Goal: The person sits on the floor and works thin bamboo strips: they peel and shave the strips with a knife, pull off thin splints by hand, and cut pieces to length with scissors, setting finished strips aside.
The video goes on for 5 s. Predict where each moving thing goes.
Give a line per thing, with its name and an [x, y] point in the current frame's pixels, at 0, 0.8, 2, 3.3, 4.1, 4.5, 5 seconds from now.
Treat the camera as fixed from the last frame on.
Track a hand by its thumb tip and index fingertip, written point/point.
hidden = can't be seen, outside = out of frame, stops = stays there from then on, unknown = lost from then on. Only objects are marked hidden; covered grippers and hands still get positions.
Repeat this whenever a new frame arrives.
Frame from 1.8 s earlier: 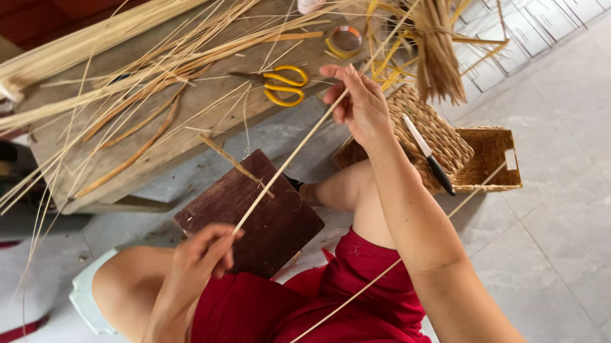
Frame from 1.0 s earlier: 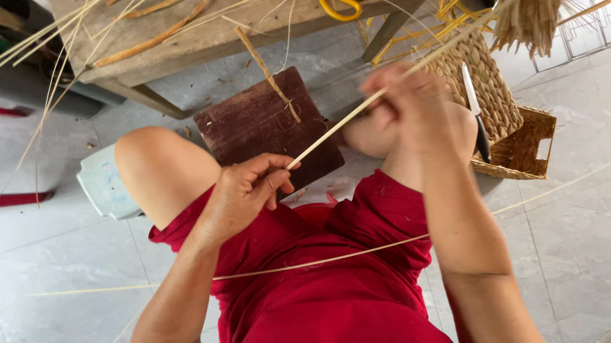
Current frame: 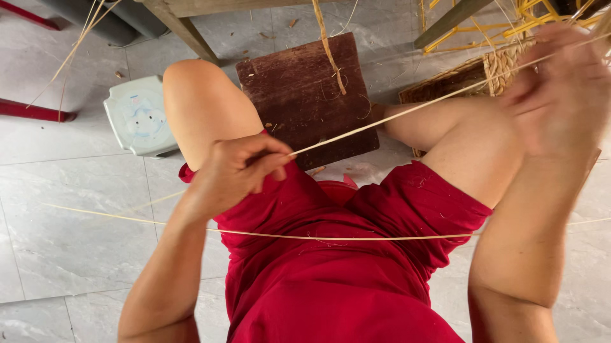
long pale bamboo strip: [382, 121] [385, 110] [376, 110] [361, 166] [352, 165] [355, 160] [366, 122]
black-handled knife: hidden hidden hidden [389, 191] [373, 195] [348, 206] [336, 190]
left hand: [282, 159]/[288, 157] [281, 160]/[288, 161] [300, 161]/[306, 166] [262, 213]/[268, 210] [259, 209]/[266, 209] [295, 207]/[308, 199] [274, 189]/[285, 180]
right hand: [547, 50]/[532, 62] [517, 42]/[501, 57] [543, 108]/[538, 110] [382, 175]/[381, 146] [376, 176]/[371, 151] [343, 193]/[334, 170] [337, 179]/[330, 154]

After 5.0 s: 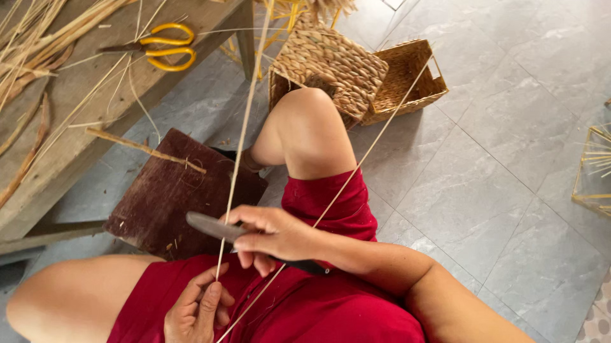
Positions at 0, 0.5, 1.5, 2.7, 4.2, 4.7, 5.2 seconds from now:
long pale bamboo strip: [234, 176] [199, 151] [247, 190] [252, 205] [262, 193] [261, 184] [256, 186]
black-handled knife: [258, 243] [272, 246] [287, 208] [281, 257] [286, 230] [283, 235] [276, 233]
left hand: [217, 286]/[222, 269] [206, 275]/[209, 257] [233, 278]/[228, 257] [239, 281]/[244, 270] [235, 305]/[233, 295] [237, 302]/[237, 284] [244, 269]/[243, 262]
right hand: [239, 242]/[220, 228] [254, 246]/[236, 236] [276, 218]/[241, 199] [258, 261]/[237, 241] [269, 224]/[259, 215] [265, 233]/[255, 223] [260, 231]/[251, 223]

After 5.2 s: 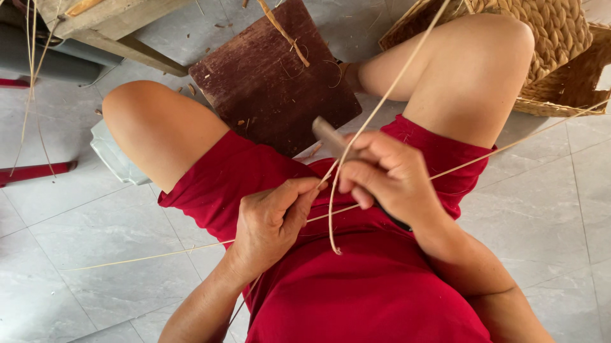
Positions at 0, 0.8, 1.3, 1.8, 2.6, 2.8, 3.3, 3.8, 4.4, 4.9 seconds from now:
long pale bamboo strip: [372, 114] [368, 127] [368, 133] [379, 125] [382, 123] [386, 123] [387, 111] [404, 115] [287, 99] [322, 84]
thin bamboo splint: hidden hidden hidden hidden hidden hidden hidden hidden [289, 58] [358, 56]
black-handled knife: [363, 174] [376, 164] [392, 149] [391, 155] [413, 140] [428, 137] [389, 154] [470, 117] [447, 130] [348, 131]
left hand: [316, 190]/[319, 184] [294, 201]/[306, 187] [307, 194]/[314, 195] [293, 222]/[297, 197] [277, 211]/[287, 200] [270, 214]/[279, 204] [316, 184]/[322, 167] [259, 210]/[269, 196] [267, 166]/[287, 159] [291, 142]/[310, 141]
right hand: [349, 163]/[343, 150] [359, 153]/[354, 144] [378, 137]/[371, 127] [378, 143]/[370, 132] [404, 121]/[397, 112] [418, 115]/[412, 105] [376, 141]/[373, 127] [472, 93]/[462, 82] [433, 99]/[425, 93] [312, 118]/[316, 121]

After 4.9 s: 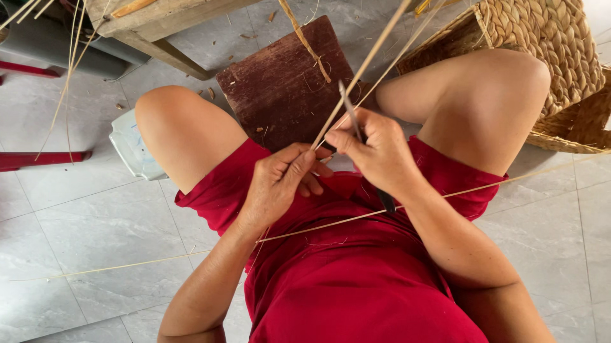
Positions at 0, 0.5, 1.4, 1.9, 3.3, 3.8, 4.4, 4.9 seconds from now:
long pale bamboo strip: [342, 100] [218, 77] [187, 31] [186, 26] [271, 21] stops
thin bamboo splint: [382, 78] [412, 71] outside outside [344, 97] [333, 94] [341, 84] [372, 62]
black-handled knife: [366, 148] outside outside outside [384, 100] [375, 111] [389, 71] [442, 33]
left hand: [309, 153]/[327, 153] [221, 85]/[235, 73] [197, 75]/[202, 59] [184, 66]/[183, 53] [316, 51]/[332, 56] [327, 59]/[337, 58] [342, 84]/[349, 93] [338, 109]/[345, 118]
right hand: [331, 131]/[335, 135] outside outside outside [348, 71]/[348, 79] [335, 86]/[337, 94] [356, 34]/[351, 44] outside

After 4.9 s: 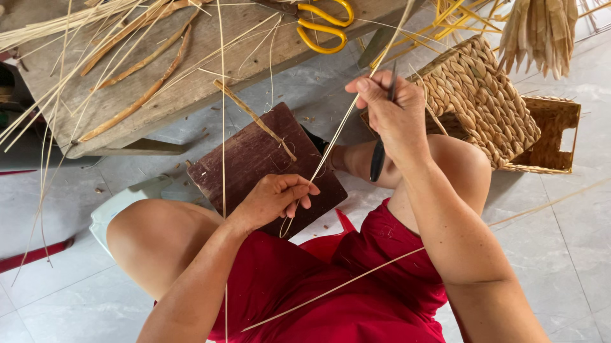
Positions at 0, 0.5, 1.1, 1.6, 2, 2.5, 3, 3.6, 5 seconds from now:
long pale bamboo strip: [223, 148] [223, 148] [223, 148] [223, 148] [223, 148] [223, 148] [223, 148] [229, 170] [273, 169]
thin bamboo splint: [329, 148] [363, 122] [374, 112] [372, 106] [353, 105] [325, 107] [354, 81] hidden hidden
black-handled knife: [385, 124] [442, 86] [468, 82] [470, 80] [407, 90] [373, 111] [409, 84] [449, 78] [335, 154]
left hand: [307, 187]/[315, 193] [306, 197]/[311, 199] [298, 186]/[299, 188] [286, 171]/[288, 176] [308, 163]/[302, 137] [310, 164]/[319, 163] [288, 149]/[289, 128] [239, 140]/[231, 122] [270, 195]/[282, 190]
right hand: [362, 81]/[354, 89] [437, 31]/[426, 46] [493, 6]/[492, 26] [493, 4]/[485, 24] [384, 51]/[380, 65] [346, 72]/[341, 82] [398, 28]/[397, 49] [472, 3]/outside [309, 124]/[310, 112]

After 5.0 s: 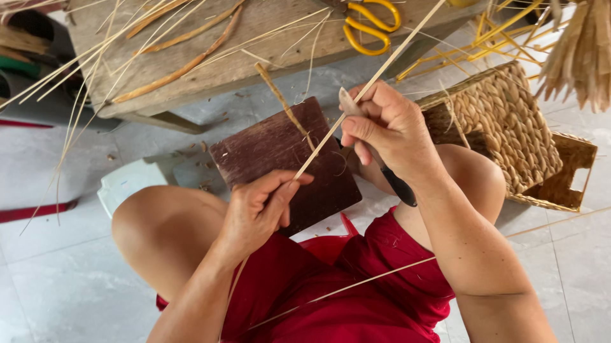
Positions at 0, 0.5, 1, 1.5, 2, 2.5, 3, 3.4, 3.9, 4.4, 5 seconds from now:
long pale bamboo strip: [315, 152] [331, 144] [344, 131] [249, 115] [278, 121] [278, 119] [265, 119] [255, 121] [277, 126] [289, 146] [269, 140]
black-handled knife: [377, 148] [378, 155] [424, 132] [582, 81] [501, 139] [509, 146] stops
yellow-handled scissors: [355, 18] [355, 18] [355, 18] [355, 18] [355, 18] [356, 14] [352, 14] [377, 6] [437, 25] [452, 44] [374, 16]
left hand: [294, 183]/[307, 180] [299, 195]/[306, 175] [258, 199]/[270, 197] [225, 185]/[237, 172] [239, 189]/[250, 179] [252, 184]/[261, 185] [248, 181]/[258, 182] [242, 175]/[252, 175] [251, 178]/[260, 180] [262, 181]/[270, 183] [260, 173]/[268, 174]
right hand: [347, 118]/[349, 107] [342, 123]/[342, 118] [388, 84]/[394, 87] outside [474, 106]/[479, 103] [373, 30]/[368, 11] [369, 29]/[365, 9] [380, 30]/outside [404, 39]/[405, 28] [425, 53]/[422, 59] [366, 37]/outside

